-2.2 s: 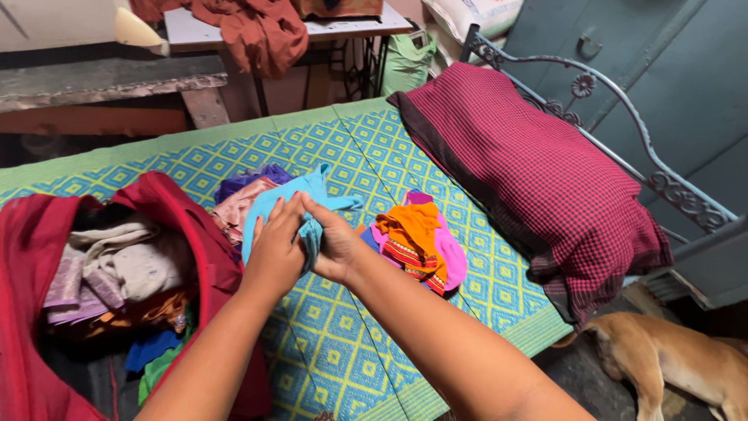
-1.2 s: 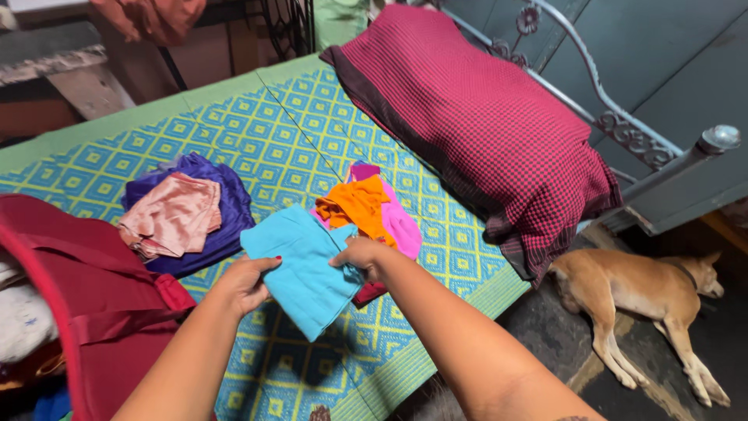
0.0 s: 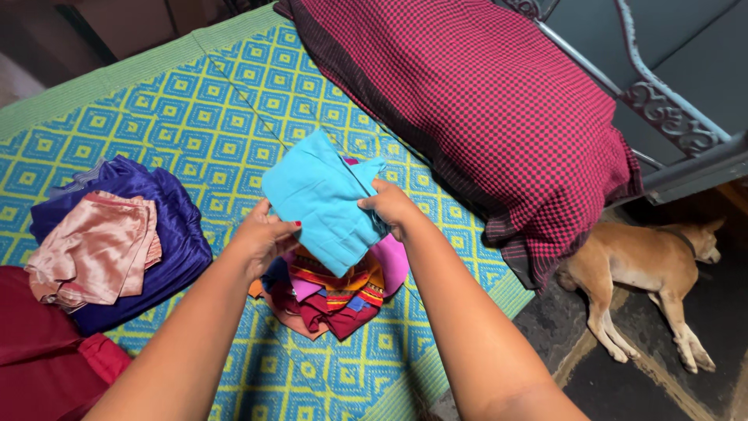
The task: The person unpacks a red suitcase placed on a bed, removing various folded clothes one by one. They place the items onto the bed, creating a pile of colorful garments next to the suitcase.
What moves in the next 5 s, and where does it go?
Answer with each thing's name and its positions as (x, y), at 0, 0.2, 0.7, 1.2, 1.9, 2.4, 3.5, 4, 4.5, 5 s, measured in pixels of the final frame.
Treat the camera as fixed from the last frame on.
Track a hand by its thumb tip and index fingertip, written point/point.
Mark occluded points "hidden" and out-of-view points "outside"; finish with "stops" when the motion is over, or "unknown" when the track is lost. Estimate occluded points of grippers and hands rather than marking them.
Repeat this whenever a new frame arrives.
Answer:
light blue folded garment: (325, 201) (312, 207) (169, 231) (82, 237) (100, 235) (106, 229) (121, 234) stops
red soft suitcase: (47, 351) (47, 351) (47, 351) (47, 351) (47, 351) (47, 351) (47, 351) (47, 351) (47, 351) (30, 414)
left hand: (299, 225)/(289, 197) (290, 238)/(277, 209) (148, 266)/(119, 229) (42, 269)/outside (127, 292)/(112, 264) (133, 291)/(117, 262) outside outside outside outside
right hand: (359, 202)/(356, 192) (339, 198)/(334, 188) (218, 219)/(218, 204) (133, 235)/(147, 207) (138, 283)/(117, 253) (154, 275)/(126, 250) (44, 336)/outside outside outside outside

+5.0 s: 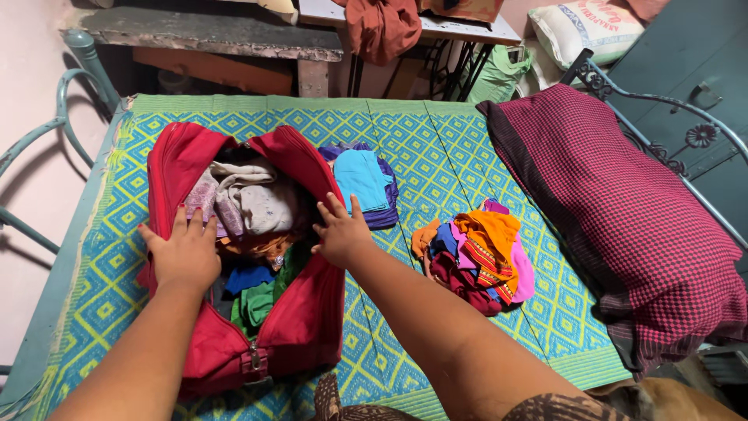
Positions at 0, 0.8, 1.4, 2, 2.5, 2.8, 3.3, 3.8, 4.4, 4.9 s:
left hand: (210, 252)/(210, 217) (193, 247)/(189, 213) (205, 252)/(218, 214) (186, 263)/(202, 210) (182, 268)/(193, 206) (168, 262)/(179, 205) (160, 268)/(166, 206) (154, 268)/(159, 207) stops
right hand: (312, 252)/(315, 226) (317, 256)/(321, 231) (309, 252)/(309, 228) (315, 251)/(310, 229) (322, 251)/(318, 235) (326, 254)/(323, 237) (326, 267)/(329, 248) (328, 273)/(336, 258) (323, 278)/(340, 254) (324, 289)/(337, 258)

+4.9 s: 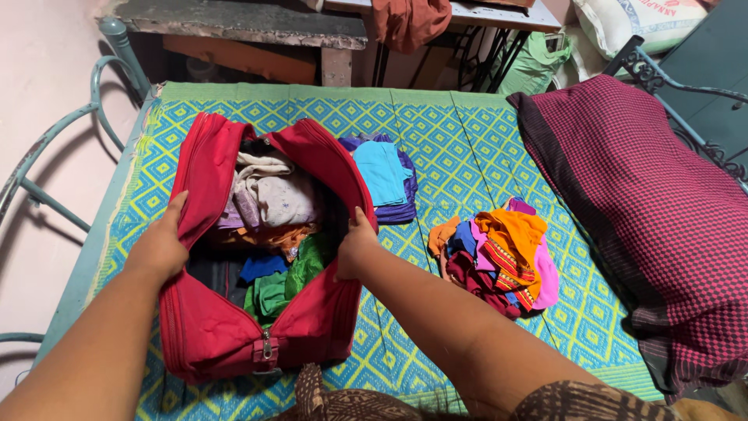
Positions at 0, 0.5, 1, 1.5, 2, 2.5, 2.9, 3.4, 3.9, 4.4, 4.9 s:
green blouse: (284, 284) (284, 284) (284, 284) (284, 284) (284, 284) (284, 284) (284, 284) (290, 286) (289, 283) (279, 255) (274, 214)
red soft suitcase: (267, 248) (266, 244) (268, 242) (267, 236) (267, 234) (267, 234) (267, 230) (262, 229) (263, 231) (267, 232) (267, 255)
left hand: (173, 253)/(182, 193) (176, 245)/(182, 191) (253, 258)/(263, 227) (275, 321)/(279, 269) (276, 310)/(283, 279) (286, 300)/(264, 281) (289, 286)/(250, 297) (287, 303)/(287, 311) (285, 306)/(281, 308) (271, 260)/(273, 262) (265, 197)/(276, 203)
right hand: (337, 283)/(351, 252) (327, 284)/(340, 262) (306, 297)/(323, 271) (308, 305)/(315, 279) (302, 306)/(310, 283) (297, 307)/(307, 286) (297, 306)/(308, 286) (299, 304)/(312, 286) (299, 302)/(312, 285) (301, 308)/(302, 254) (297, 263)/(303, 214)

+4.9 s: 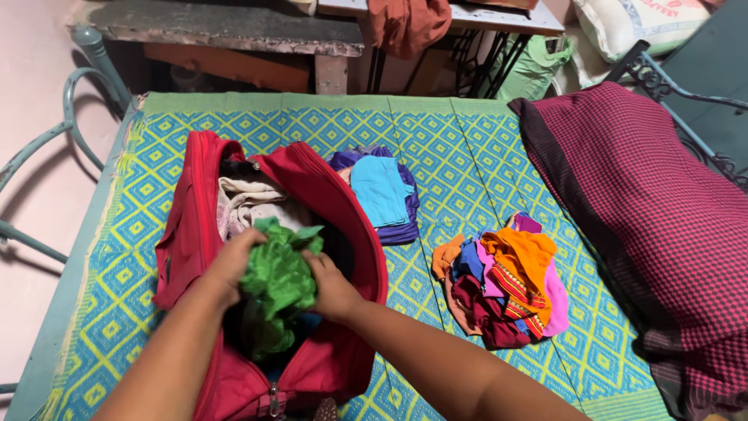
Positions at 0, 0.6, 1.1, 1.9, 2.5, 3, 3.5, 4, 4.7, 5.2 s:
green blouse: (277, 281) (294, 275) (297, 243) (239, 198) (264, 167) (301, 181) (348, 244) (371, 221) (436, 187) (478, 184)
left hand: (263, 238)/(276, 243) (277, 277)/(271, 217) (269, 181)/(275, 166) (76, 47)/(120, 46) (165, 103)/(157, 79) (217, 126)/(237, 127) (326, 184)/(334, 181) (327, 238)/(332, 209) (311, 242)/(307, 211) (255, 236)/(258, 215)
right hand: (299, 307)/(304, 253) (315, 242)/(298, 218) (315, 200)/(305, 178) (334, 282)/(318, 270) (466, 159)/(466, 149) (472, 150)/(464, 147) (332, 214)/(334, 199) (390, 156)/(384, 155) (523, 112)/(523, 105) (572, 133)/(570, 125)

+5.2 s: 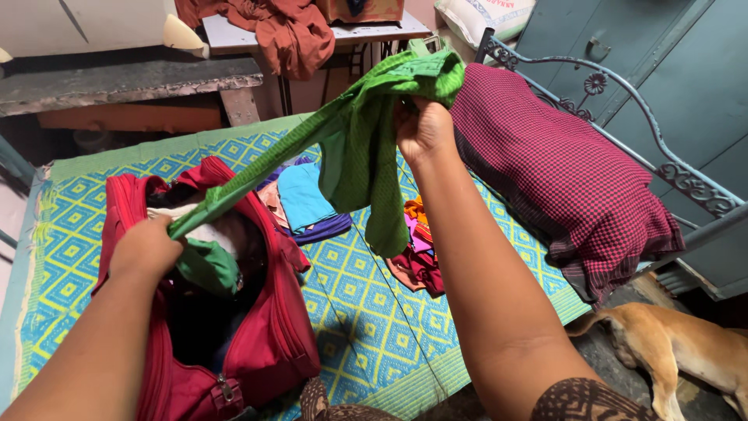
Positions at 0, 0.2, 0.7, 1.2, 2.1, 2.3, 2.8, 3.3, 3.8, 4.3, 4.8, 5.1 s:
green blouse: (345, 134) (347, 136) (303, 110) (273, 152) (332, 188) (328, 155) (301, 168) (294, 204) (333, 166) (409, 173) (444, 232) (457, 207)
left hand: (176, 242)/(176, 224) (155, 229)/(157, 215) (101, 127)/(65, 98) (174, 75)/(165, 68) (200, 194)/(209, 169) (180, 194)/(189, 172) (200, 106)/(212, 105) (301, 140)/(306, 123) (324, 95)/(330, 93) (367, 111)/(385, 119) (362, 174)/(363, 178) (357, 187)/(357, 190)
right hand: (413, 85)/(410, 79) (420, 80)/(419, 74) (436, 74)/(431, 68) (372, 85)/(367, 79) (435, 89)/(433, 80) (466, 90)/(462, 81) (379, 101)/(370, 90) (299, 114)/(291, 115) (347, 178)/(373, 103) (404, 182)/(418, 152) (440, 208)/(447, 186) (469, 184)/(475, 167)

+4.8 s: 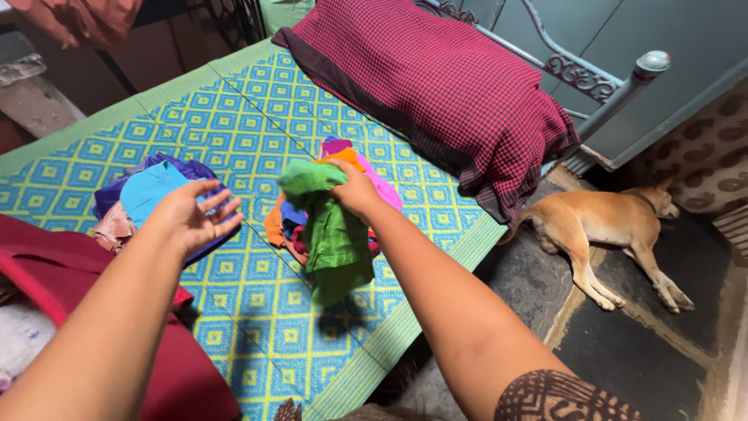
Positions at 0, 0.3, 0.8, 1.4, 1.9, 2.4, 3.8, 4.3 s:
green blouse: (331, 228) (340, 191) (340, 182) (346, 187) stops
left hand: (212, 185)/(220, 186) (215, 201)/(221, 201) (221, 212)/(229, 213) (220, 213)/(226, 214) (207, 217)/(210, 217) (199, 221)/(201, 221) (26, 365)/(26, 356) outside/(80, 417)
right hand: (327, 192)/(328, 162) (353, 152)/(355, 128) (339, 217)/(339, 181) (339, 218)/(343, 182) (340, 216)/(347, 179) (340, 220)/(347, 182) (318, 238)/(320, 204) (325, 242)/(326, 208)

